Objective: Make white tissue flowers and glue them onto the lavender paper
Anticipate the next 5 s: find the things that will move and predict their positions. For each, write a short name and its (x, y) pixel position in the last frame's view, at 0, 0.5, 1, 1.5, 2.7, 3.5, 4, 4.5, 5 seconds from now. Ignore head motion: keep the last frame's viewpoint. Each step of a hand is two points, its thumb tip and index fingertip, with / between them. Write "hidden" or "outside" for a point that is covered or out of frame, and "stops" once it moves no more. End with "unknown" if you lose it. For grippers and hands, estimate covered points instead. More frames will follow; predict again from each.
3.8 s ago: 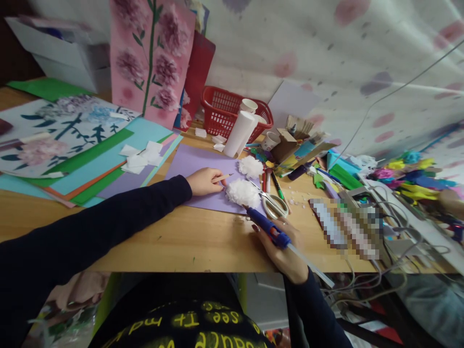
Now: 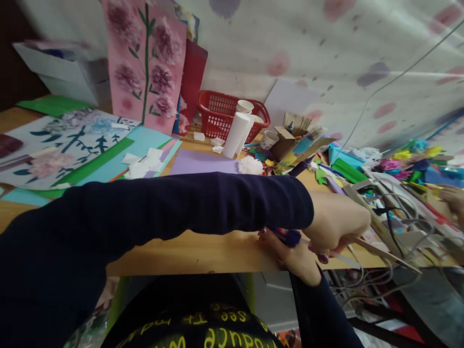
blue hot glue gun: (286, 235) (288, 239) (286, 227) (269, 222) (271, 223) (268, 222) (283, 213) (255, 184) (242, 159)
wooden craft stick: (384, 254) (386, 240) (261, 178) (215, 155) (211, 155) (209, 156) (210, 162) (211, 172) (211, 172)
left hand: (319, 243)/(324, 252) (316, 247)/(325, 247) (341, 236)/(329, 227) (224, 163)/(227, 162) (217, 166)/(218, 155) (211, 169)/(217, 153) (216, 169)/(214, 158) (252, 206)/(257, 210) (234, 184)/(227, 190)
right hand: (264, 229)/(262, 227) (269, 231)/(266, 235) (268, 223)/(268, 233) (259, 223)/(267, 234) (261, 224)/(265, 233) (259, 223)/(262, 232) (289, 218)/(273, 217) (319, 227)/(264, 207) (276, 201)/(277, 213)

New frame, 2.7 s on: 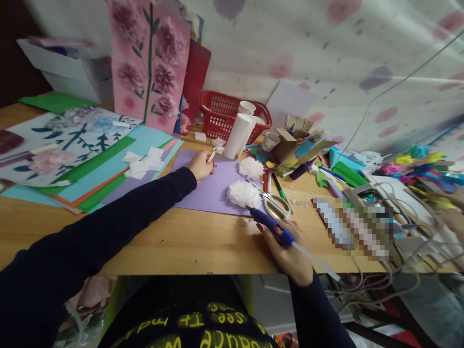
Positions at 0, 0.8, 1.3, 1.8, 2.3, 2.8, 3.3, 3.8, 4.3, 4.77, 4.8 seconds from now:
blue hot glue gun: (271, 225) (268, 224) (284, 216) (256, 186) (243, 161) (238, 163) (240, 178) (238, 175) (244, 179) (240, 184) (240, 184)
wooden craft stick: (212, 156) (210, 157) (211, 163) (212, 174) stops
left hand: (218, 167)/(219, 156) (212, 169)/(218, 153) (217, 170)/(215, 159) (253, 209)/(257, 212) (235, 185)/(228, 191) (236, 185)/(231, 191) (236, 201)/(230, 203) (241, 199)/(236, 205) (248, 203)/(242, 207) (244, 209)/(243, 215) (243, 209)/(242, 215)
right hand: (261, 226)/(264, 235) (258, 225)/(262, 234) (289, 221)/(273, 219) (320, 231)/(264, 209) (276, 203)/(278, 216) (266, 198)/(260, 210) (275, 212)/(283, 233) (274, 215)/(265, 224) (284, 211)/(269, 225) (277, 229)/(271, 254) (276, 229)/(269, 253)

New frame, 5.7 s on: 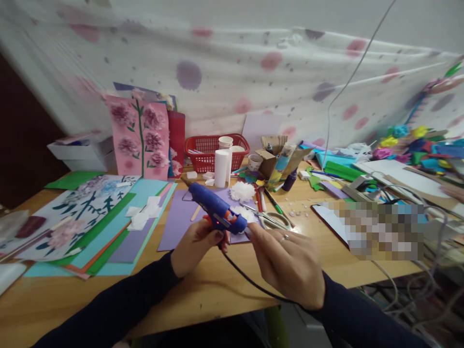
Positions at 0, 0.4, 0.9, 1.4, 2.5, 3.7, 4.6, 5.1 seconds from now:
blue hot glue gun: (215, 209) (229, 221) (236, 216) (229, 209) (212, 218) (240, 218) (262, 254) (261, 250)
left hand: (223, 233)/(227, 238) (226, 232)/(223, 244) (233, 237)/(225, 245) (235, 225)/(230, 246) (217, 240)/(212, 251) (259, 245)/(247, 240) (286, 286)/(277, 295) (281, 284)/(275, 291)
right hand: (257, 242)/(245, 228) (263, 252)/(247, 263) (252, 257)/(244, 262) (254, 227)/(250, 230) (241, 257)/(252, 283) (271, 244)/(268, 256) (279, 257)/(294, 284) (275, 251)/(289, 277)

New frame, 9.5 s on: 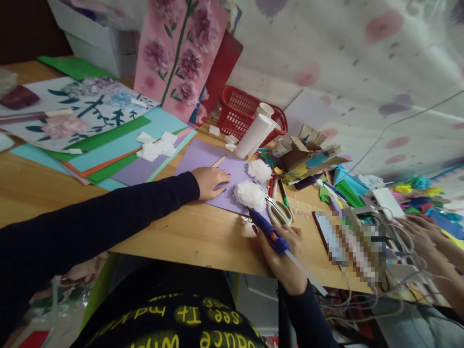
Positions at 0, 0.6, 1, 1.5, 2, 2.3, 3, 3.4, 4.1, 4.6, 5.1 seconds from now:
blue hot glue gun: (269, 231) (272, 234) (272, 234) (269, 232) (273, 234) (273, 233) (275, 234) (274, 234) (281, 230) stops
wooden craft stick: (219, 161) (219, 161) (219, 161) (219, 161) (219, 161) (219, 161) (221, 162) (225, 166) (230, 164) stops
left hand: (223, 189)/(229, 183) (223, 189)/(229, 183) (222, 189)/(229, 183) (223, 189)/(229, 183) (222, 189)/(229, 183) (223, 189)/(229, 183) (219, 169)/(217, 161) (208, 167)/(203, 165) stops
right hand: (256, 230)/(267, 244) (258, 231)/(266, 243) (258, 231)/(265, 241) (257, 231)/(268, 244) (261, 233)/(267, 240) (261, 232)/(265, 238) (262, 232)/(268, 239) (261, 232)/(269, 246) (273, 227)/(274, 243) (269, 229)/(276, 248) (267, 226)/(275, 247)

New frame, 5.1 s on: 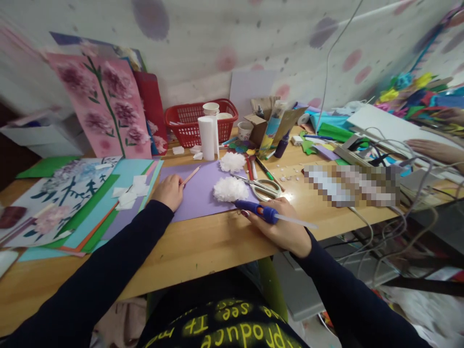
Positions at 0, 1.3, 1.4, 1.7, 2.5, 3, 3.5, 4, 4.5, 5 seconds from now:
blue hot glue gun: (257, 210) (267, 199) (266, 197) (262, 188) (269, 200) (269, 202) (271, 201) (273, 199) (272, 201) (269, 200)
right hand: (243, 211)/(262, 225) (250, 193)/(262, 211) (249, 192)/(262, 209) (246, 186)/(261, 204) (258, 199)/(261, 210) (257, 199)/(260, 211) (260, 201)/(256, 205) (261, 200)/(261, 211) (259, 201)/(254, 205) (258, 201)/(256, 206)

